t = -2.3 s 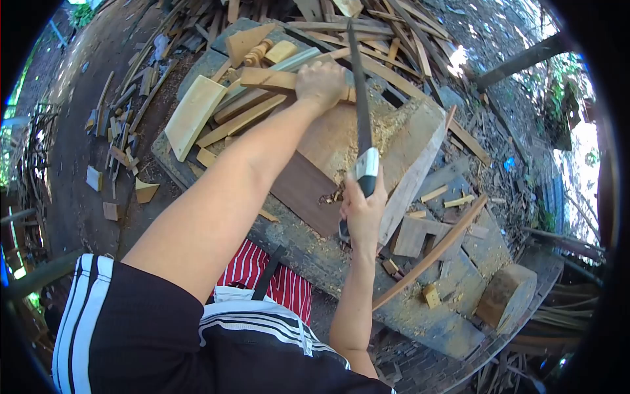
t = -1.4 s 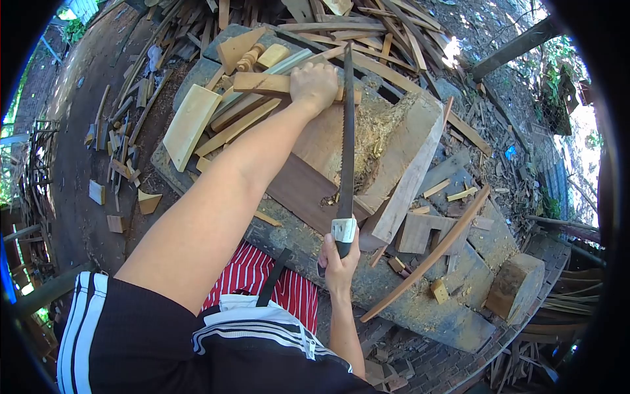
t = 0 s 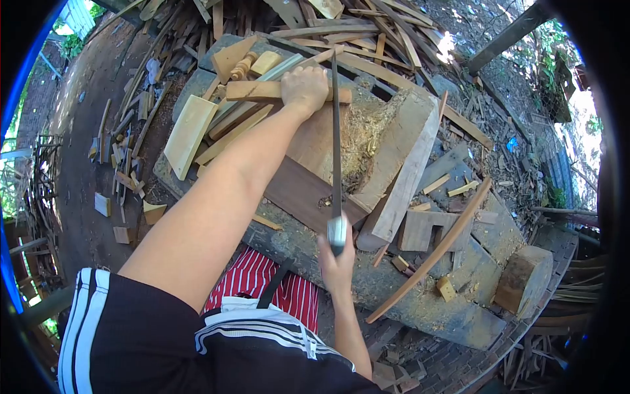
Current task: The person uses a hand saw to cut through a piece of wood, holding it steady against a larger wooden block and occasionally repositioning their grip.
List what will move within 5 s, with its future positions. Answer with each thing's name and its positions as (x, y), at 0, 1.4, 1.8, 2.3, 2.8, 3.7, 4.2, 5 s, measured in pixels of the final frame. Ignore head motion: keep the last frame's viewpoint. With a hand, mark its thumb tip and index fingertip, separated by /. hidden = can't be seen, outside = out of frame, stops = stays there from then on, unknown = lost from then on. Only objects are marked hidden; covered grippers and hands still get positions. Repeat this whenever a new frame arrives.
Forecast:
hand saw with black and white handle: (337, 167) (341, 201) (341, 192) (339, 191) (341, 190) (337, 174) (335, 143) (341, 114)
right hand: (320, 237)/(335, 215) (326, 278)/(342, 252) (327, 271)/(343, 245) (324, 270)/(342, 243) (325, 271)/(341, 246) (320, 249)/(334, 227) (312, 201)/(329, 181) (322, 151)/(341, 137)

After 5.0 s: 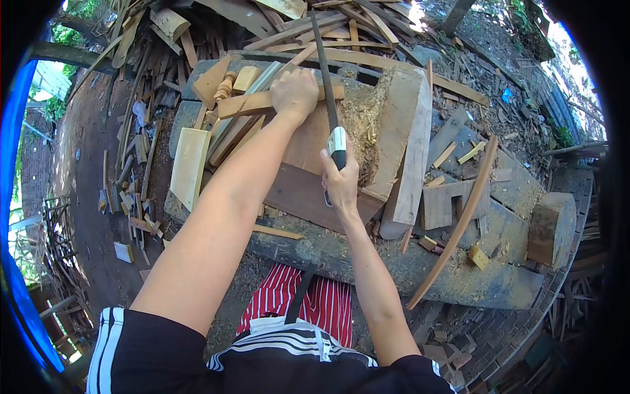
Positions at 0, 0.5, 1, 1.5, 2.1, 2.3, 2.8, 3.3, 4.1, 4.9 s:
hand saw with black and white handle: (332, 110) (331, 107) (361, 145) (345, 176) (346, 178) (350, 188) (352, 201) (352, 189) (349, 191) (357, 191)
right hand: (323, 152)/(338, 133) (321, 151)/(337, 134) (353, 215)/(371, 187) (345, 253)/(357, 226) (349, 254)/(359, 229) (352, 263)/(362, 242) (355, 275)/(366, 252) (357, 265)/(365, 242) (353, 269)/(363, 246) (364, 265)/(374, 240)

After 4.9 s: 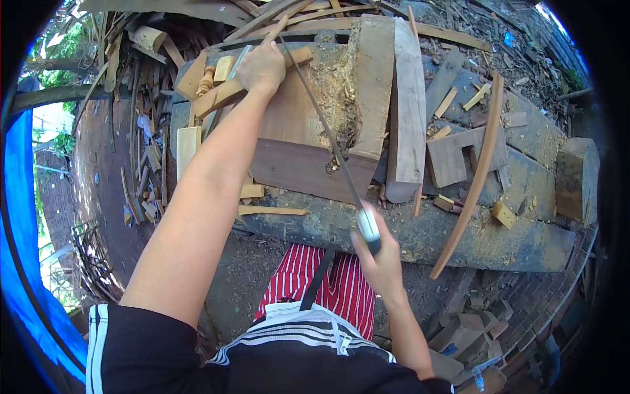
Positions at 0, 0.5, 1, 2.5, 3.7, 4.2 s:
hand saw with black and white handle: (336, 152) (331, 142) (323, 126) (304, 87) (311, 96) (319, 112)
right hand: (357, 234)/(365, 204) (345, 209)/(352, 178) (334, 194)/(344, 165) (310, 143)/(324, 116) (318, 155)/(329, 132) (330, 177)/(338, 150)

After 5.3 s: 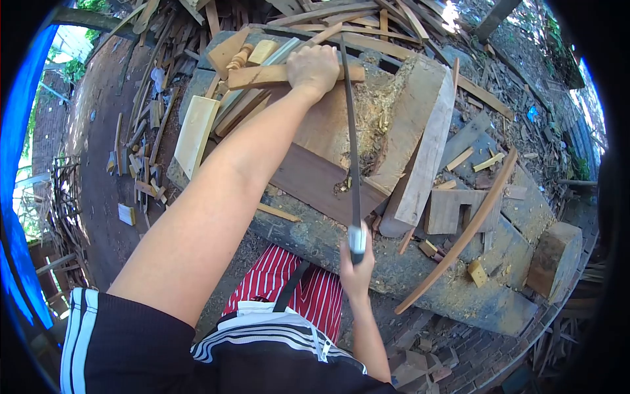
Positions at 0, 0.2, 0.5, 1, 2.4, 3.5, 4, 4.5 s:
hand saw with black and white handle: (353, 163) (353, 134) (349, 129) (351, 148) (350, 152) (353, 176) (352, 176) (357, 166)
right hand: (343, 242)/(360, 218) (344, 200)/(358, 178) (333, 198)/(349, 175) (333, 229)/(349, 208) (333, 227)/(348, 206) (339, 256)/(354, 233) (338, 254)/(353, 231) (346, 240)/(361, 214)

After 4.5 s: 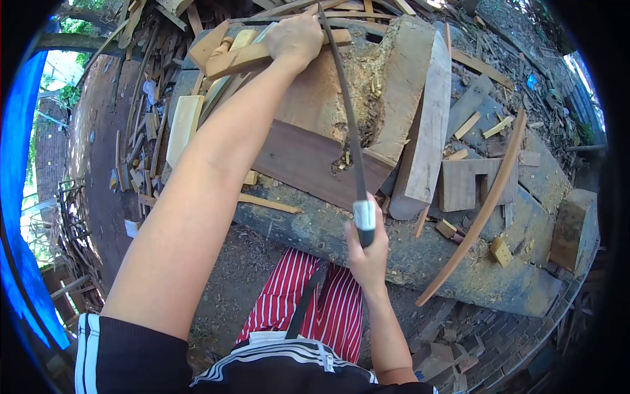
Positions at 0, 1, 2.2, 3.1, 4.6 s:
hand saw with black and white handle: (352, 136) (352, 142) (347, 89) (348, 97) (360, 81)
curved light brown wood piece: (275, 51) (277, 51) (278, 53) (272, 65) (270, 62)
left hand: (320, 16)/(310, 25) (320, 22)/(310, 32) (321, 24)/(313, 34) (313, 31)/(304, 35) (319, 31)/(309, 42)
right hand: (350, 224)/(364, 192) (348, 232)/(362, 201) (338, 151)/(355, 120) (339, 148)/(357, 117) (349, 137)/(371, 103)

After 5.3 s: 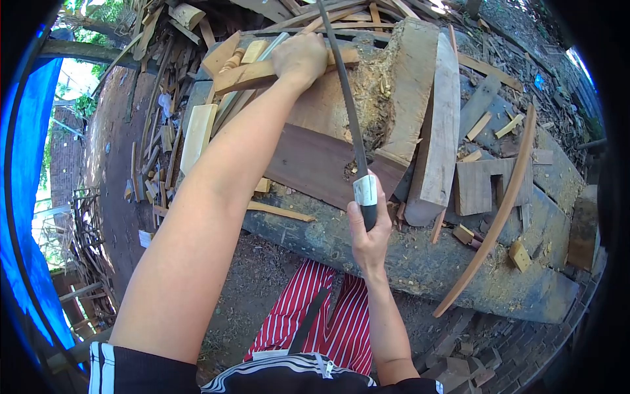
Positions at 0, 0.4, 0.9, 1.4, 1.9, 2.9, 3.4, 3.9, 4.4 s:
hand saw with black and white handle: (354, 128) (360, 132) (361, 137) (368, 173) (369, 169) (356, 117) (345, 121) (339, 107) (344, 94)
right hand: (350, 204)/(368, 173) (356, 211)/(373, 180) (362, 217)/(378, 188) (367, 259)/(383, 230) (370, 258)/(385, 227) (353, 190)/(367, 155) (336, 172)/(356, 140) (338, 173)/(358, 140) (335, 158)/(359, 124)

